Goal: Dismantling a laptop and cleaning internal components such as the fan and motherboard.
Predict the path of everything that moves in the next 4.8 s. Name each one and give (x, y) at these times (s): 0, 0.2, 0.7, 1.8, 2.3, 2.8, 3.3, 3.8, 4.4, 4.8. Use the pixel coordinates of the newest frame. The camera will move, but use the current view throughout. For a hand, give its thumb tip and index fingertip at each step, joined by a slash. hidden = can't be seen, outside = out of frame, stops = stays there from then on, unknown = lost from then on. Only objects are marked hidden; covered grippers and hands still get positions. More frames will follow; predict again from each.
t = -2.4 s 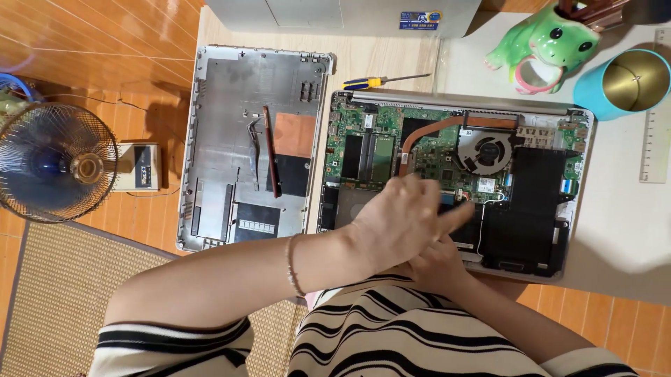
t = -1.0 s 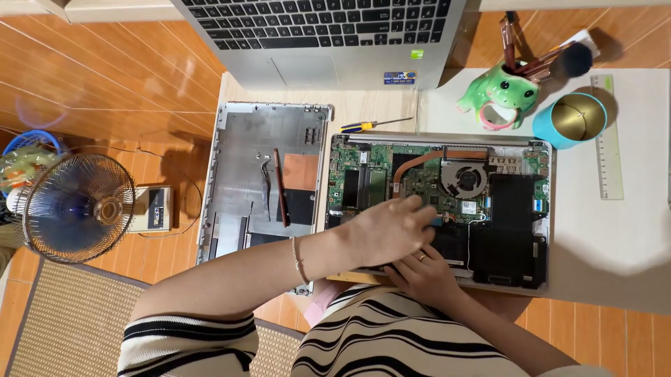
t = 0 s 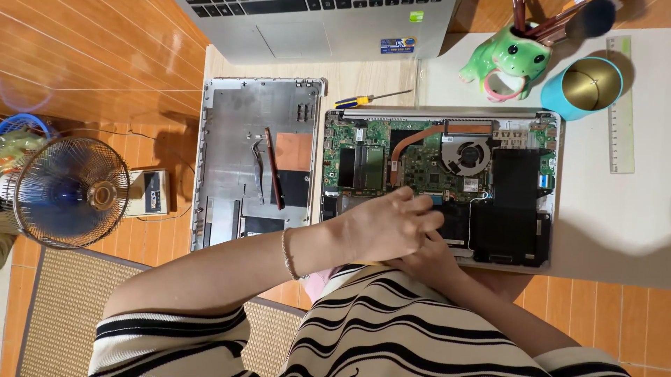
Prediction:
yellow and red screwdriver: hidden hidden (355, 201) (305, 202) (298, 197) (300, 195) (301, 196) (302, 196) (310, 193) hidden
left hand: (359, 255)/(407, 231) (386, 234)/(387, 228) (346, 210)/(350, 198) (300, 209)/(297, 200) (295, 201)/(291, 193) (297, 197)/(293, 191) (298, 198)/(295, 193) (300, 198)/(296, 194) (314, 195)/(307, 189) (348, 193)/(333, 193)
right hand: (385, 257)/(391, 241) (386, 258)/(392, 237) (395, 246)/(394, 234) (393, 238)/(392, 213) (367, 237)/(365, 200) (367, 237)/(367, 201) (370, 239)/(370, 204) stops

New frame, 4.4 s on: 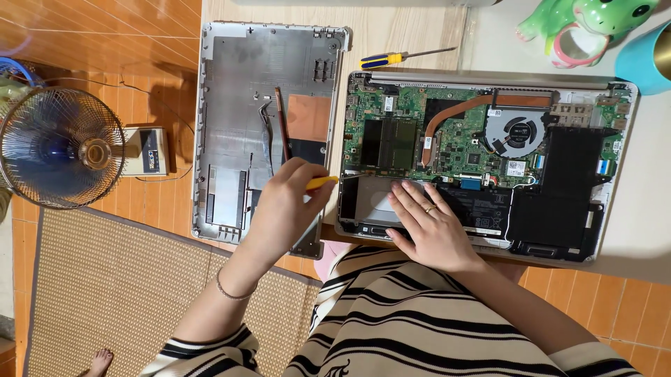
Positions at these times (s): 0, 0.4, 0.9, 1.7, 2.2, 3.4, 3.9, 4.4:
left hand: (332, 184)/(323, 176) (372, 184)/(355, 184) (389, 178)/(374, 177) (388, 194)/(438, 168) (372, 186)/(383, 143) (383, 201)/(384, 192) (378, 175)/(377, 171) (340, 198)/(337, 192)

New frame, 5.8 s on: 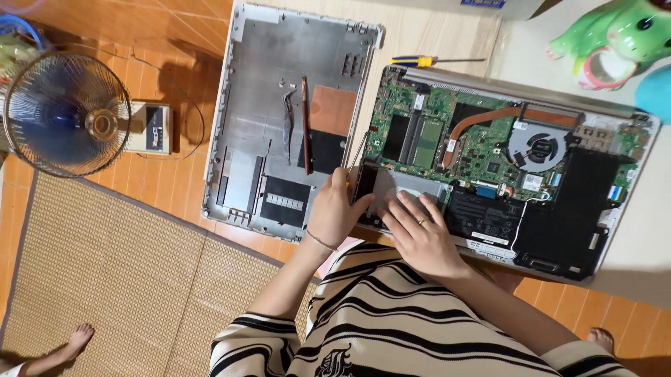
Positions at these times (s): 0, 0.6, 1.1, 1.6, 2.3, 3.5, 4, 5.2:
yellow and red screwdriver: (350, 180) (359, 154) (547, 101) (546, 74) (629, 39) (449, 156) (496, 142) (549, 95)
green frog-shaped brush holder: (612, 44) (612, 44) (612, 44) (612, 44) (612, 44) (604, 44) (598, 54) (609, 49)
left hand: (372, 196)/(348, 182) (372, 159)/(354, 148) (542, 125)/(547, 84) (550, 77)/(530, 66) (638, 54)/outside (472, 133)/(461, 139) (504, 143)/(495, 133) (573, 91)/(549, 90)
right hand: (390, 233)/(384, 211) (382, 232)/(375, 206) (376, 241)/(371, 210) (379, 236)/(373, 210) (382, 243)/(381, 217) (600, 57)/(638, 18) (589, 70)/(653, 15) (585, 72)/(660, 8)

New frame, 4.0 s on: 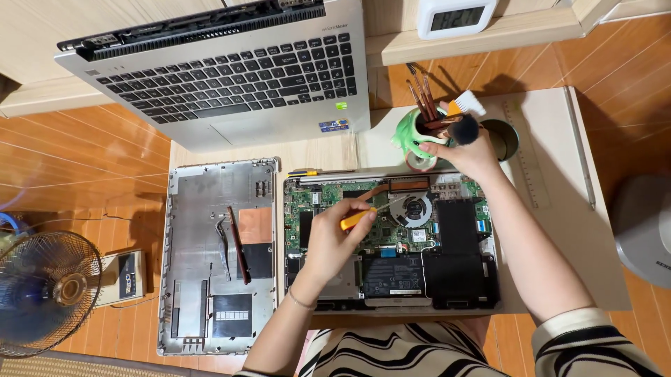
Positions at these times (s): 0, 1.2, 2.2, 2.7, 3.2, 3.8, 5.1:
yellow and red screwdriver: (367, 215) (400, 171) (381, 173) (345, 203) (321, 223) (280, 263) (321, 274)
green frog-shaped brush holder: (423, 137) (423, 135) (425, 137) (424, 139) (432, 130) stops
left hand: (371, 214)/(366, 208) (412, 165)/(399, 167) (390, 165)/(383, 169) (337, 192)/(344, 202) (311, 214)/(320, 222) (269, 256)/(278, 262) (321, 267)/(324, 272)
right hand: (423, 148)/(444, 108) (420, 150)/(442, 106) (424, 147)/(445, 104) (426, 138)/(438, 106) (432, 130)/(456, 104) (366, 302)/(358, 286) (351, 315)/(351, 293)

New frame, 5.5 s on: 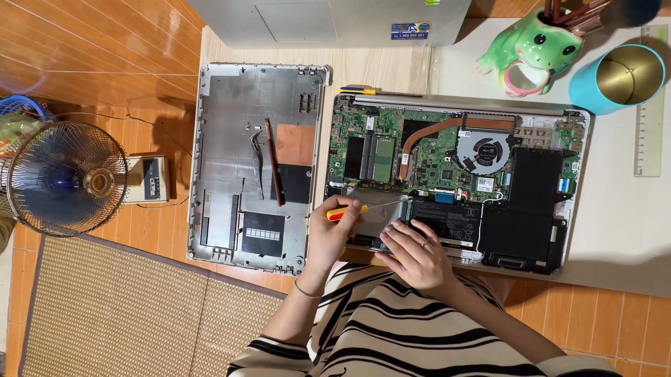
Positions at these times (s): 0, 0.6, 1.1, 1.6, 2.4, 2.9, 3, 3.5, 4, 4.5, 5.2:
yellow and red screwdriver: (356, 210) (357, 210) (357, 209) (359, 208) (350, 205) (375, 215) (377, 215) (378, 213) (376, 212) (387, 216) hidden
left hand: (358, 203)/(359, 208) (358, 203)/(359, 208) (358, 202)/(358, 207) (360, 201)/(360, 207) (351, 201)/(350, 202) (388, 214)/(378, 210) (391, 214)/(379, 208) (392, 212)/(381, 208) (390, 209)/(379, 206) (400, 212)/(388, 208) (451, 228)/(414, 219)
right hand: (379, 256)/(384, 235) (379, 255)/(384, 234) (377, 255)/(386, 236) (371, 254)/(398, 231) (376, 252)/(393, 230) (378, 250)/(394, 229) (378, 251)/(394, 230) (377, 251)/(393, 230) (377, 251)/(393, 231) (377, 253)/(389, 224) (380, 258)/(389, 230)

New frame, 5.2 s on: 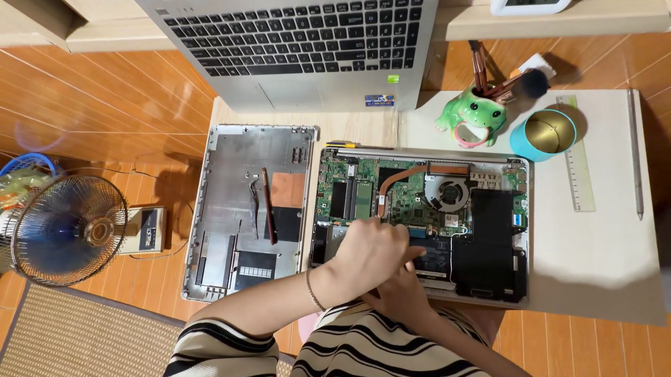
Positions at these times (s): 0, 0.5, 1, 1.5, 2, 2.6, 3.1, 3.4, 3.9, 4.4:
left hand: (418, 256)/(387, 249) (391, 245)/(389, 243) (406, 243)/(388, 244) (394, 237)/(392, 230) (405, 256)/(408, 248) (398, 243)/(400, 220) (393, 248)/(397, 231) (400, 247)/(413, 225) (397, 240)/(403, 217) (415, 245)/(397, 242)

